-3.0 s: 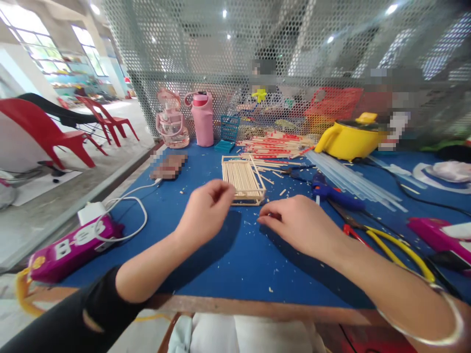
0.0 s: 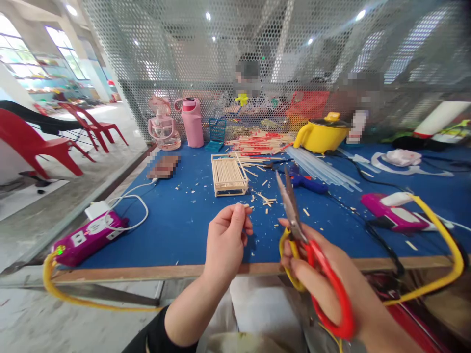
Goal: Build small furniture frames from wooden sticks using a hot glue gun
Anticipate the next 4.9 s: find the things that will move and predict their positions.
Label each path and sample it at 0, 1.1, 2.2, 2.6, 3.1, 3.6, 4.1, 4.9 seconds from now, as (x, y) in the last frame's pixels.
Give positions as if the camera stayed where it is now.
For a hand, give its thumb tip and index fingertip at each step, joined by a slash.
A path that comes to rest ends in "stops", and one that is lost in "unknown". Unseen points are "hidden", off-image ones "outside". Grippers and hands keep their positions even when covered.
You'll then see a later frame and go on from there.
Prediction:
red and yellow scissors: hidden (278, 264) (275, 259) (273, 255) (261, 247) (260, 244) (268, 240) (339, 226)
short wooden stick piece: (246, 206) (260, 218) hidden hidden hidden hidden hidden hidden
left hand: (245, 202)/(250, 212) (253, 216)/(261, 237) (248, 224)/(256, 239) (247, 223)/(255, 235) (239, 209)/(243, 225) (238, 213)/(246, 221) (243, 212)/(246, 226) (237, 218)/(236, 221)

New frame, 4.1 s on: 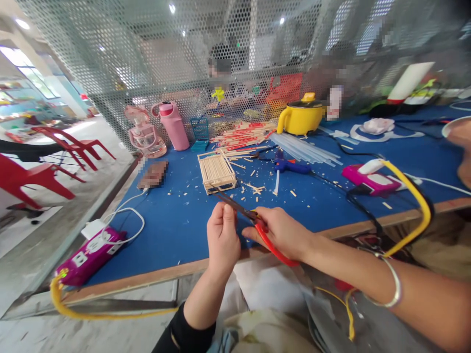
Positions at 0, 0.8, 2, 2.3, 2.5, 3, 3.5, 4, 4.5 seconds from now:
red and yellow scissors: (259, 226) (325, 201) (311, 191) stops
short wooden stick piece: hidden hidden hidden (243, 196) (241, 194) (235, 189) (235, 191) (234, 188) hidden
left hand: (230, 205)/(236, 217) (229, 211)/(229, 214) (206, 184)/(204, 187) (198, 157)/(195, 156) (216, 179)/(214, 174) (235, 192)/(238, 191) (233, 193)/(236, 193) (232, 192)/(234, 191) (239, 207)/(241, 209)
right hand: (243, 234)/(258, 231) (315, 198)/(339, 213) (249, 186)/(252, 190) (250, 191)/(250, 195) (242, 187)/(244, 192) (230, 191)/(238, 194) (236, 191)/(233, 193) (232, 188)/(235, 191) (260, 206)/(260, 206)

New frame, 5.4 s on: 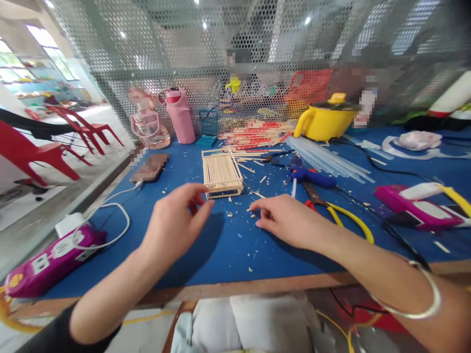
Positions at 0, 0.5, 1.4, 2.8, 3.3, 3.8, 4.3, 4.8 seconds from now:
left hand: (214, 206)/(212, 194) (203, 192)/(212, 167) (224, 200)/(229, 196) (225, 189)/(221, 155) (222, 186)/(221, 156) stops
right hand: (257, 217)/(252, 214) (253, 193)/(251, 195) (225, 198)/(228, 200) (227, 184)/(229, 194) (226, 183)/(225, 193) (235, 180)/(229, 174) (228, 182)/(228, 178) (234, 181)/(230, 173)

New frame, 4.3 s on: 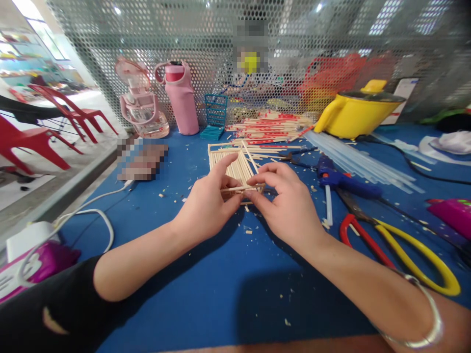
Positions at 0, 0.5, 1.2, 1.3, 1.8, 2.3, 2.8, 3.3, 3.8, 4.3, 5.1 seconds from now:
blue hot glue gun: (344, 180) (344, 180) (344, 180) (338, 180) (416, 142) (336, 174) (332, 174) (333, 173) (334, 173) (339, 173) (338, 175)
left hand: (240, 195)/(239, 157) (239, 196)/(238, 157) (234, 200)/(235, 161) (234, 199)/(231, 160) (228, 199)/(222, 187) (228, 180)/(226, 173) (230, 179)/(228, 171) (230, 181)/(228, 173) (230, 181)/(229, 173) (231, 180)/(228, 171) (235, 188)/(227, 179)
right hand: (248, 189)/(247, 183) (257, 187)/(251, 176) (372, 188)/(352, 164) (363, 193)/(341, 175) (394, 147)/(367, 170) (323, 183)/(303, 208) (315, 187)/(302, 207) (317, 187)/(306, 212) (319, 187)/(310, 214) (318, 188)/(308, 215) (352, 178)/(335, 163)

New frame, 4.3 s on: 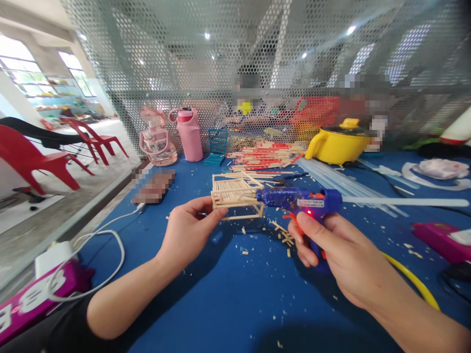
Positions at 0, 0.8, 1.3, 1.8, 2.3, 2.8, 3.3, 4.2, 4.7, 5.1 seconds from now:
wooden stick furniture frame: (237, 195) (240, 199) (239, 197) (239, 196) (234, 195) (234, 194) (234, 195) (236, 207) (242, 205) (241, 204)
blue hot glue gun: (307, 203) (325, 200) (334, 206) stops
left hand: (228, 206)/(226, 198) (231, 213)/(226, 204) (230, 208)/(226, 199) (230, 209)/(228, 201) (230, 210)/(229, 202) (230, 210)/(229, 203) (230, 211)/(229, 203) (225, 239)/(211, 203) (243, 236)/(240, 189) (243, 230)/(238, 190)
right hand: (295, 214)/(292, 238) (337, 203)/(322, 189) (271, 229)/(266, 231) (265, 230)/(262, 235) (251, 200)/(248, 201) (252, 201)/(248, 201) (248, 201)/(247, 202) (262, 225)/(251, 211) (260, 221)/(249, 218) (258, 221)/(249, 217)

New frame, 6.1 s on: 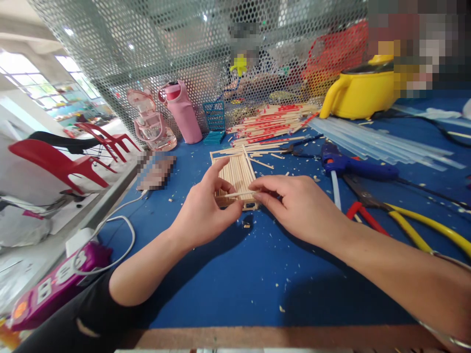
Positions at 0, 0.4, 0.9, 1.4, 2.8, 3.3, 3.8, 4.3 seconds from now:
left hand: (239, 202)/(231, 159) (234, 202)/(232, 159) (225, 206)/(224, 160) (185, 163)/(191, 161) (193, 170)/(195, 171) (199, 182)/(206, 171) (205, 180)/(203, 170) (222, 206)/(223, 204)
right hand: (256, 193)/(247, 190) (257, 193)/(248, 192) (260, 190)/(251, 187) (259, 189)/(250, 184) (280, 182)/(262, 167) (275, 181)/(262, 168) (254, 198)/(245, 183) (248, 196)/(245, 190)

